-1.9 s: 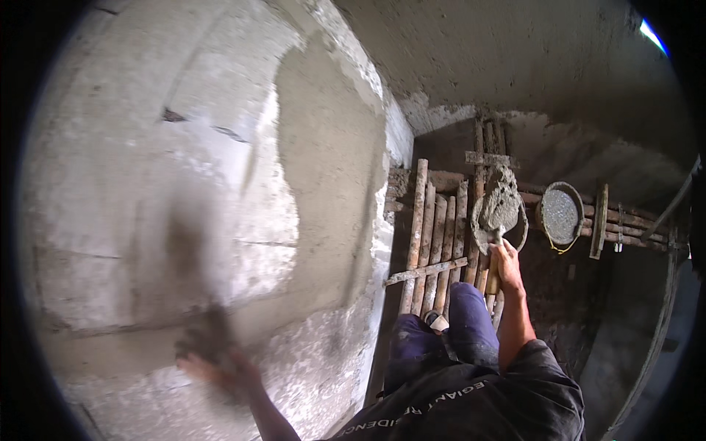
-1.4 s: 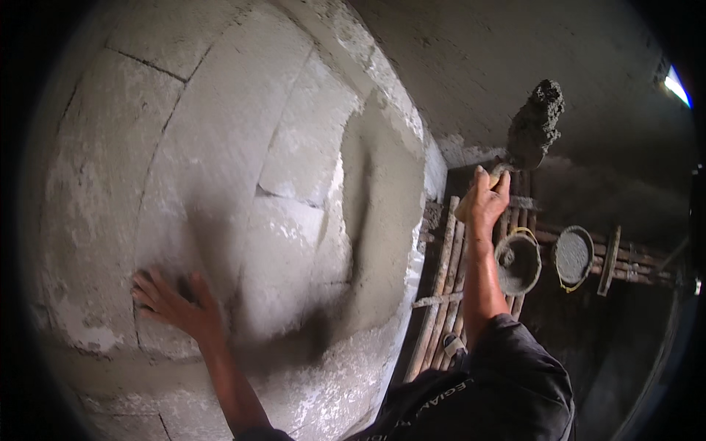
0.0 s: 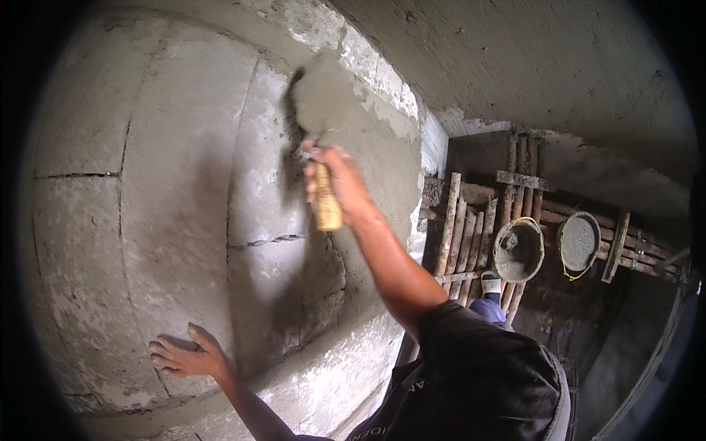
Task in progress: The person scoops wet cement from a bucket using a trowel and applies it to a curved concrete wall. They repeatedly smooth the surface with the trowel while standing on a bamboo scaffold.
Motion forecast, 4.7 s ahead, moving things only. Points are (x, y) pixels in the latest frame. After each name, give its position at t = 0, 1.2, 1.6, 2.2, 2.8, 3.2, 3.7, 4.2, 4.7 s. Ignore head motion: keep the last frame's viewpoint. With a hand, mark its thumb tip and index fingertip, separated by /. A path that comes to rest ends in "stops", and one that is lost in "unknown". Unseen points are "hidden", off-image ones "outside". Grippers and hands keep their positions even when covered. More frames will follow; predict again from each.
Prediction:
wooden-handled trowel: (320, 130) (530, 242) (528, 264) (532, 296) (431, 344) (414, 368) (498, 359) (345, 355) (423, 370)
cement bucket with yellow handle: (518, 251) (518, 251) (516, 251) (499, 268) (427, 327) (406, 351) (400, 368) (393, 377) (399, 384)
left hand: (188, 328)/(156, 338) (427, 299)/(416, 280) (502, 254)/(485, 242) (488, 278)/(482, 281) (405, 337)/(406, 335) (384, 353)/(385, 351) (380, 374)/(382, 372) (372, 383)/(371, 377) (380, 381)/(379, 379)
right hand: (323, 153)/(315, 148) (528, 262)/(530, 262) (529, 275)/(534, 275) (531, 318)/(537, 318) (442, 358)/(444, 356) (424, 390)/(425, 383) (475, 370)/(473, 363) (355, 377)/(360, 369) (431, 389)/(436, 384)

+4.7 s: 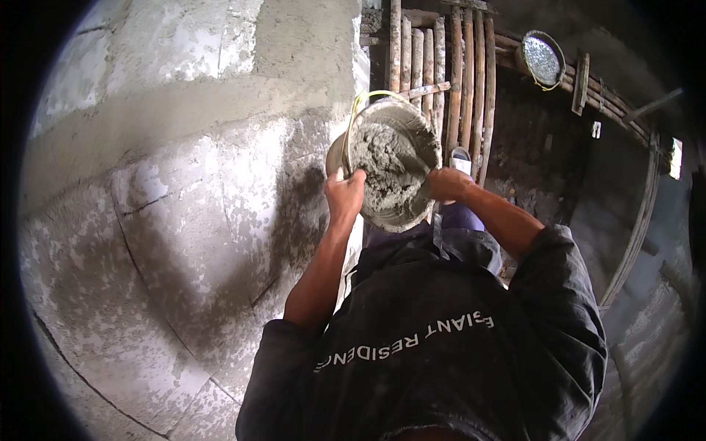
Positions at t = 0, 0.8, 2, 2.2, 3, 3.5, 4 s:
wooden-handled trowel: (414, 166) (510, 53) (437, 145) (434, 185) (534, 96) (228, 183) (250, 125)
cement bucket with yellow handle: (389, 165) (385, 156) (408, 167) (429, 164) (380, 182) (361, 221) (364, 214)
left hand: (357, 174)/(354, 177) (351, 176)/(350, 175) (376, 183)/(370, 183) (396, 169)/(392, 168) (346, 203)/(344, 198) (333, 252)/(330, 246) (336, 247)/(329, 242)
right hand: (434, 193)/(437, 187) (502, 93)/(491, 88) (469, 177)/(469, 164) (458, 207)/(459, 199) (512, 130)/(503, 124) (254, 197)/(258, 205) (238, 176)/(245, 167)

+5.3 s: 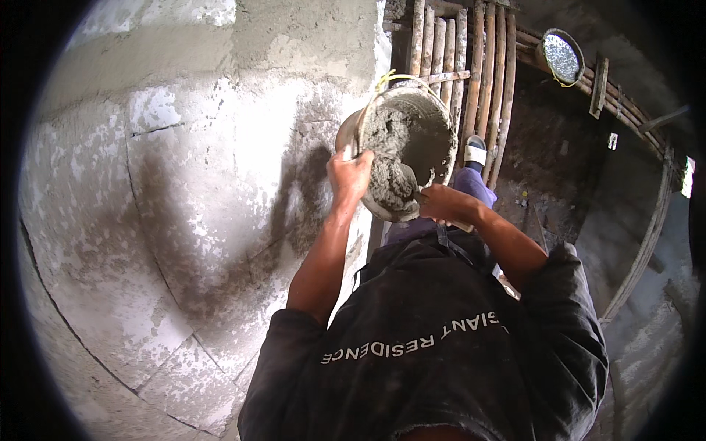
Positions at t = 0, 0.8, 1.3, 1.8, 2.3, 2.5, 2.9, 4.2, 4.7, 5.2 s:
wooden-handled trowel: (407, 183) (526, 53) (417, 157) (405, 180) (574, 31) outside (423, 111) (312, 100) (397, 185) (502, 62)
cement bucket with yellow handle: (403, 152) (377, 183) (384, 175) (394, 154) (385, 159) (385, 165) (395, 137) (378, 164) (398, 149) (387, 158)
left hand: (365, 152)/(362, 155) (344, 198)/(339, 196) (351, 188)/(348, 188) (353, 163)/(351, 162) (349, 179)/(347, 178) (350, 188)/(344, 188) (362, 156)/(354, 157) (340, 185)/(338, 184) (366, 157)/(361, 161) (350, 179)/(345, 176)
right hand: (427, 213)/(429, 209) (476, 59)/(479, 65) (439, 181)/(442, 171) (423, 208)/(419, 204) (522, 28)/(520, 30) outside (444, 136)/(447, 128) (346, 140)/(353, 127) (421, 202)/(426, 198) (481, 96)/(478, 95)

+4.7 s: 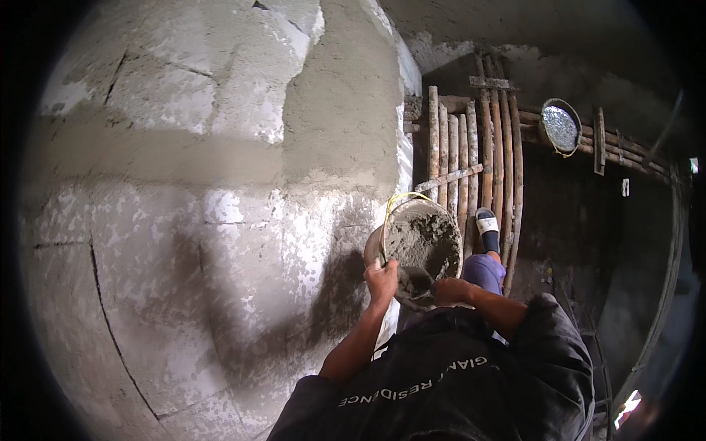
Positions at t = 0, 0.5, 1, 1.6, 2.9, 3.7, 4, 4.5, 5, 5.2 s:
wooden-handled trowel: (418, 282) (497, 163) (369, 199) (323, 189) (424, 222) (467, 185) (448, 211) (491, 71) (332, 35) (359, 155)
cement bucket with yellow handle: (417, 251) (409, 259) (398, 286) (402, 276) (405, 248) (447, 190) (448, 172) (429, 180) (400, 223) (405, 216)
left hand: (390, 260)/(386, 263) (377, 277)/(373, 275) (371, 303)/(367, 303) (374, 297)/(369, 297) (373, 253)/(371, 246) (423, 191)/(418, 196) (411, 174)/(409, 175) (394, 197)/(384, 196) (374, 243)/(372, 243) (374, 234)/(369, 233)
right hand: (439, 295)/(444, 292) (482, 198)/(480, 197) (361, 235)/(365, 230) (315, 230)/(316, 225) (446, 268)/(444, 258) (490, 225)/(495, 221) (467, 242)/(469, 242) (503, 101)/(491, 105) (347, 80)/(353, 67) (395, 200)/(399, 189)

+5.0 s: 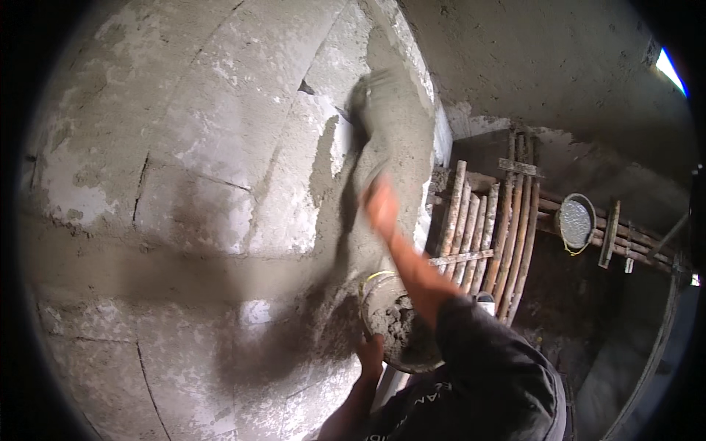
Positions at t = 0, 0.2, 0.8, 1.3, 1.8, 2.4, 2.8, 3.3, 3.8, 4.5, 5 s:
wooden-handled trowel: (378, 138) (381, 268) (461, 281) (451, 307) (545, 198) (330, 166) (449, 275) (460, 238) (445, 296) (451, 98) (473, 285)
cement bucket with yellow handle: (404, 321) (410, 317) (440, 293) (464, 286) (437, 287) (411, 314) (430, 296) (439, 276) (435, 276) (407, 313) (429, 292)
left hand: (378, 335)/(376, 332) (379, 328)/(376, 324) (414, 293)/(410, 291) (425, 285)/(421, 283) (401, 298)/(391, 293) (383, 329)/(382, 331) (396, 300)/(386, 290) (416, 275)/(411, 276) (399, 283)/(392, 279) (382, 324)/(372, 320) (396, 303)/(394, 303)
right hand: (384, 197)/(393, 182) (404, 318)/(410, 305) (479, 308)/(483, 303) (459, 334)/(459, 332) (548, 227)/(536, 229) (358, 198)/(362, 190) (474, 295)/(476, 291) (480, 267)/(482, 261) (456, 319)/(454, 316) (424, 133)/(432, 131) (487, 306)/(481, 306)

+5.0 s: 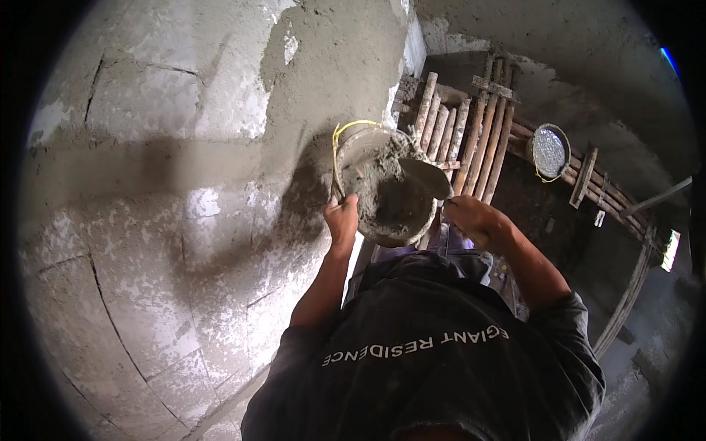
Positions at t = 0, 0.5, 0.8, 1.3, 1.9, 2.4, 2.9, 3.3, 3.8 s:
wooden-handled trowel: (432, 183) (421, 181) (405, 202) (431, 153) (433, 201) (478, 156) (414, 192) (442, 157) (518, 55)
cement bucket with yellow handle: (386, 187) (405, 178) (410, 174) (422, 180) (432, 183) (449, 176) (426, 163) (400, 189) (374, 231)
left hand: (352, 197)/(350, 198) (363, 175)/(363, 170) (367, 169)/(369, 162) (389, 171)/(383, 171) (403, 179)/(397, 180) (432, 169)/(422, 169) (385, 171)/(380, 165) (364, 197)/(359, 193) (346, 247)/(340, 244)
right hand: (446, 206)/(440, 207) (430, 217)/(434, 211) (423, 221)/(428, 219) (438, 206)/(442, 200) (440, 226)/(441, 227) (494, 190)/(497, 183) (429, 228)/(426, 223) (448, 197)/(440, 191) (458, 54)/(468, 58)

